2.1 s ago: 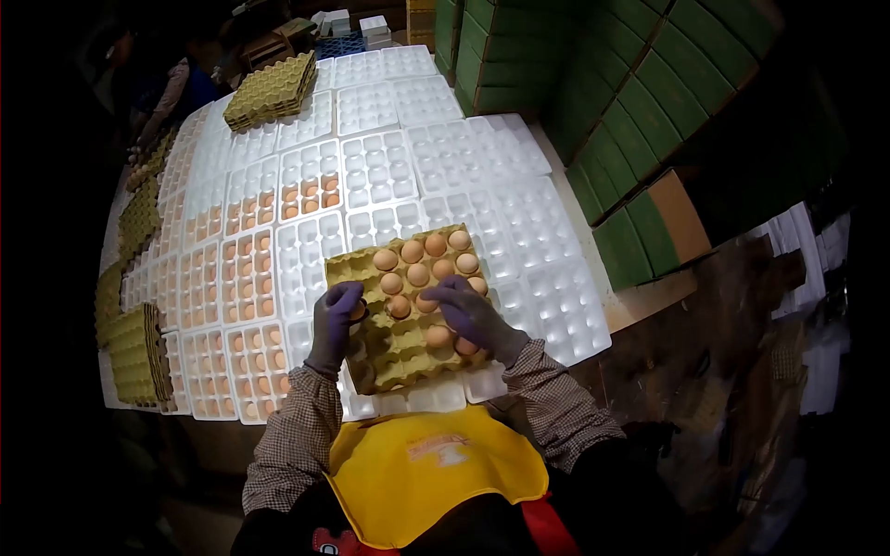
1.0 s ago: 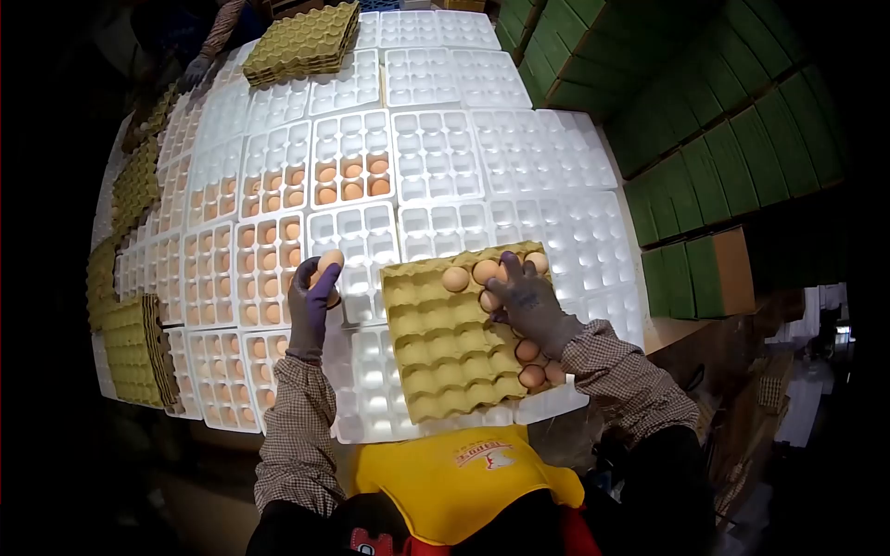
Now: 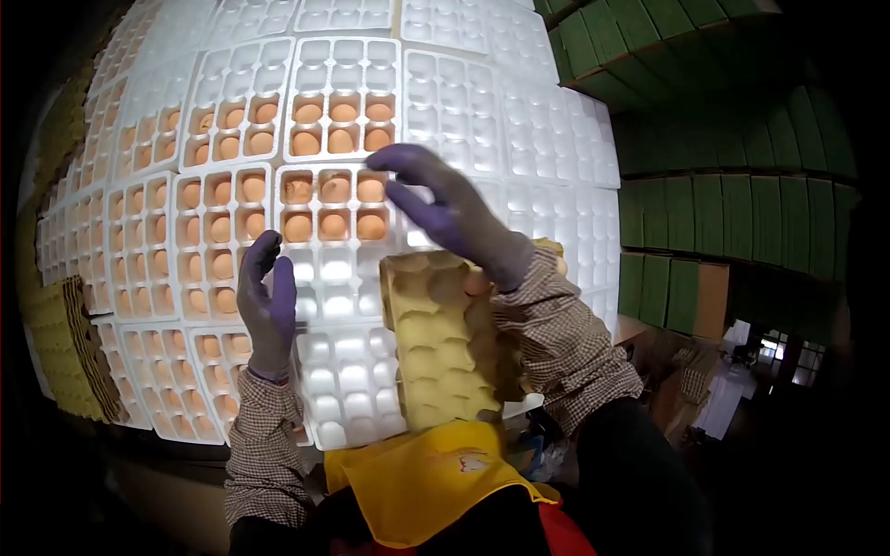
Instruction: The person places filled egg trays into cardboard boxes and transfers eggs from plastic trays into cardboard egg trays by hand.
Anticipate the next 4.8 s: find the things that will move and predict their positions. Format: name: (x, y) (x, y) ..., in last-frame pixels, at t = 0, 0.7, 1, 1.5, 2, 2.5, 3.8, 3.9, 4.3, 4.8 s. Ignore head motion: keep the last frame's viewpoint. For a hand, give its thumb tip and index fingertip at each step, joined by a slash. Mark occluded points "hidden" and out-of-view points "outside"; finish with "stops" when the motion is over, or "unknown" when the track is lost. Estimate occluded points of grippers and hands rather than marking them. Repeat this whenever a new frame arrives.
handful of brown eggs: hidden (564, 404) (576, 381) (501, 388) (292, 279) (264, 310) (350, 323) (350, 323) hidden hidden
handful of brown eggs: hidden (561, 384) (598, 372) (586, 353) (349, 258) (330, 268) (399, 303) (399, 303) hidden hidden
handful of brown eggs: hidden (535, 299) (535, 299) (535, 299) (535, 299) (535, 299) (535, 303) (536, 302) (528, 274) (534, 252)
handful of brown eggs: hidden (557, 296) (557, 296) (557, 296) (557, 296) (557, 296) (550, 302) (563, 304) (550, 276) (556, 258)
left hand: (281, 262)/(270, 235) (556, 404)/(552, 391) (561, 384)/(562, 367) (509, 386)/(480, 359) (322, 313)/(302, 272) (265, 314)/(258, 290) (549, 349)/(555, 332) (545, 339)/(553, 323) (547, 317)/(543, 294) (560, 272)/(531, 244)
right hand: (390, 192)/(375, 167) (553, 398)/(562, 380) (584, 375)/(590, 364) (576, 363)/(580, 335) (374, 293)/(366, 270) (321, 309)/(311, 289) (554, 339)/(553, 329) (579, 333)/(580, 317) (568, 305)/(566, 281) (568, 278)/(561, 250)

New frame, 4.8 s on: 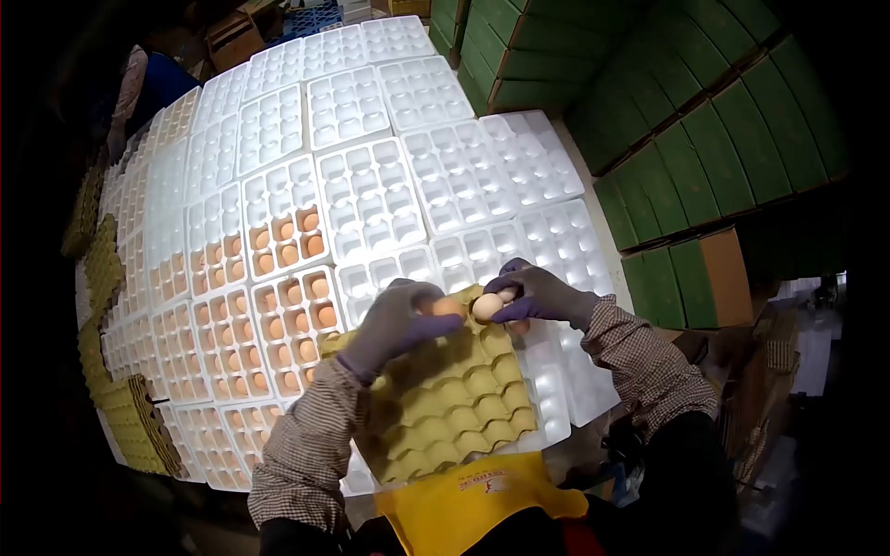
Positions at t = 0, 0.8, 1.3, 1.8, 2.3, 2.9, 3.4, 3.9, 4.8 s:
yellow-green cardboard egg tray: (438, 386) (438, 386) (419, 394) (201, 439) (127, 433) stops
yellow-green cardboard egg tray: hidden hidden hidden (377, 493) (360, 462) (429, 400) (405, 401) (342, 418) (229, 408)
handful of brown eggs: (442, 309) (406, 200) (389, 207) (389, 207) (389, 207) (389, 207) (389, 207) (389, 207) hidden
handful of brown eggs: (492, 303) (354, 230) (354, 230) (354, 230) (354, 230) (354, 230) (354, 230) (354, 230) hidden
left hand: (455, 325)/(433, 303) (426, 197)/(421, 181) (377, 466)/(348, 440) (241, 507)/(222, 485) (134, 461)/(129, 466) (376, 420)/(375, 405) (354, 410)/(362, 402) (279, 406)/(291, 394) (265, 472)/(256, 465)
right hand: (497, 322)/(490, 294) (472, 185)/(467, 171) (528, 402)/(521, 386) (274, 521)/(256, 488) (408, 490)/(402, 472) (490, 363)/(507, 344) (471, 359)/(493, 342) (374, 423)/(408, 394) (280, 471)/(271, 455)

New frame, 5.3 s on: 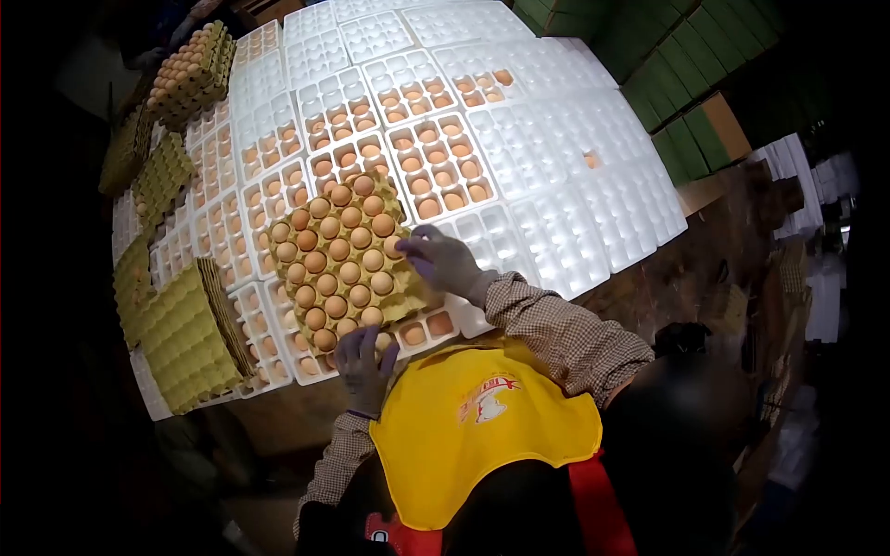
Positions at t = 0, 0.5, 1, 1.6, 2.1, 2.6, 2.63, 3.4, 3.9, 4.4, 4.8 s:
handful of brown eggs: (375, 342) (375, 346) (365, 277) (359, 254) (453, 238) (480, 242) (477, 238) hidden hidden hidden hidden
handful of brown eggs: (403, 250) (401, 238) (489, 218) (498, 218) (489, 231) stops
handful of brown eggs: hidden hidden hidden hidden hidden hidden hidden (330, 208) (329, 194) (471, 299) (494, 293)
handful of brown eggs: hidden hidden hidden hidden hidden hidden hidden (364, 189) (363, 166) (502, 283) (510, 270)
left hand: (397, 344)/(379, 322) (385, 346)/(374, 335) (383, 275)/(376, 262) (379, 271)/(364, 248) (477, 255)/(462, 235) (497, 258)/(487, 235) (481, 261)/(469, 240) (357, 220)/(345, 209) (348, 209)/(339, 186) (478, 325)/(478, 300) (512, 298)/(504, 289)
right hand: (410, 261)/(401, 249) (401, 244)/(405, 224) (480, 230)/(494, 211) (510, 231)/(503, 213) (502, 242)/(494, 223) (544, 221)/(538, 205) (538, 223)/(533, 207) (368, 222)/(359, 204) (364, 185)/(359, 174) (510, 306)/(496, 286) (507, 272)/(495, 261)

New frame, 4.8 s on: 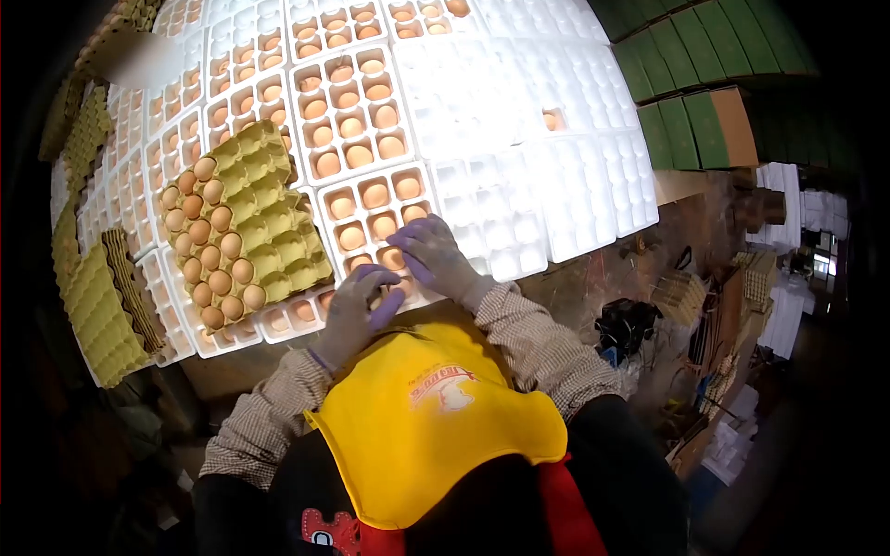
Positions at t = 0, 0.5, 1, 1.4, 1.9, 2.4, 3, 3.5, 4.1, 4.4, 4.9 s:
handful of brown eggs: (216, 306) (206, 312) (198, 311) (166, 307) (193, 255) (438, 263) (466, 236) (466, 236) (466, 236) (466, 236) hidden
handful of brown eggs: (242, 271) (242, 271) (236, 261) (228, 236) (370, 238) (506, 251) (496, 231) (496, 231) (496, 231) (496, 231) hidden
handful of brown eggs: hidden hidden hidden hidden hidden hidden hidden (172, 230) (177, 186) (181, 184) (436, 166)
handful of brown eggs: hidden hidden hidden hidden hidden hidden hidden (210, 200) (205, 160) (213, 151) (501, 166)
left hand: (402, 297)/(396, 282) (236, 309)/(217, 292) (214, 314)/(203, 291) (177, 300)/(174, 291) (201, 268)/(198, 245) (447, 297)/(451, 262) (422, 215)/(420, 188) (159, 230)/(159, 216) (179, 195)/(174, 177) (180, 193)/(172, 179) (469, 187)/(456, 157)
right hand: (408, 255)/(393, 242) (298, 294)/(289, 269) (227, 265)/(237, 253) (225, 251)/(215, 238) (352, 231)/(359, 219) (514, 268)/(503, 255) (478, 185)/(480, 167) (198, 215)/(204, 192) (193, 173)/(190, 161) (201, 178)/(201, 154) (496, 170)/(507, 149)

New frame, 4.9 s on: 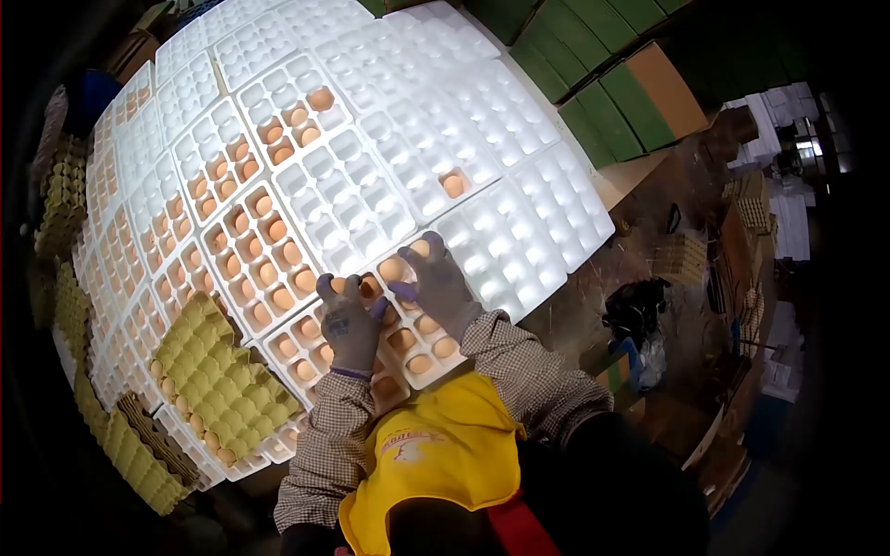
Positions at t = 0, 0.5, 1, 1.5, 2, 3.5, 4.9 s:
yellow-green cardboard egg tray: (220, 378) (220, 378) (220, 378) (220, 378) (220, 378) (220, 378) (133, 475)
handful of brown eggs: (348, 288) (424, 319) (441, 341) hidden hidden hidden hidden
handful of brown eggs: hidden hidden hidden (205, 449) (219, 459) (324, 232) hidden
handful of brown eggs: hidden hidden hidden (173, 422) (173, 401) (357, 226) hidden
left hand: (379, 304)/(357, 281) (442, 321)/(420, 303) (492, 347)/(491, 318) (217, 434)/(200, 440) (234, 454)/(222, 459) (311, 205)/(298, 194) (144, 448)/(135, 463)
right hand: (401, 276)/(404, 249) (477, 262)/(470, 238) (490, 268)/(479, 252) (195, 433)/(184, 439) (193, 419)/(181, 402) (319, 175)/(307, 159) (215, 517)/(192, 490)

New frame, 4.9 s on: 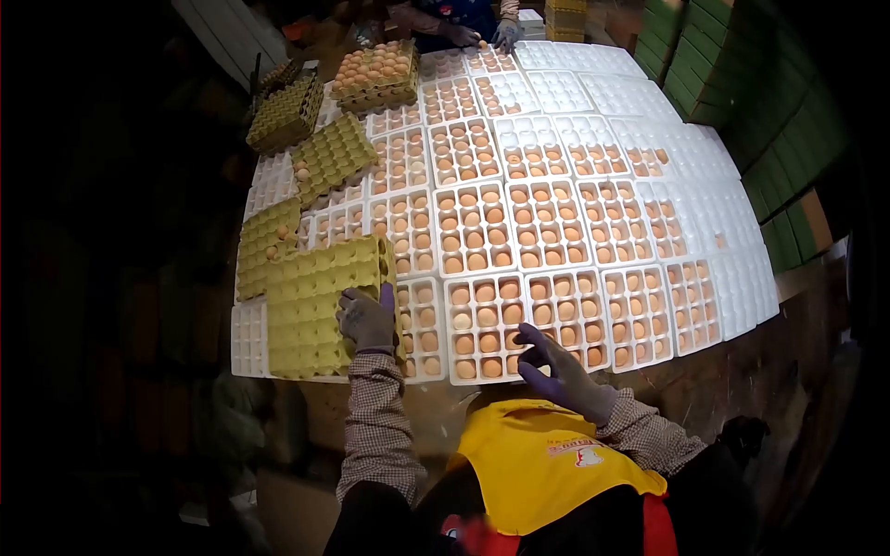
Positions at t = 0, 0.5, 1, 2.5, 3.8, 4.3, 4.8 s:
yellow-green cardboard egg tray: (327, 306) hidden hidden hidden (346, 304) stops
yellow-green cardboard egg tray: hidden hidden (653, 531) hidden (735, 502) (667, 278) (681, 259)
left hand: (387, 291)/(346, 298) (433, 299)/(398, 271) (666, 373)/(679, 342) (686, 490)/(682, 489) (711, 458)/(706, 467) (645, 290)/(637, 263) (675, 298)/(661, 288)
right hand: (522, 371)/(522, 329) (634, 425)/(652, 411) (563, 552)/outside (654, 527)/(645, 526) (769, 519)/(765, 502) (704, 253)/(681, 258) (722, 305)/(724, 282)

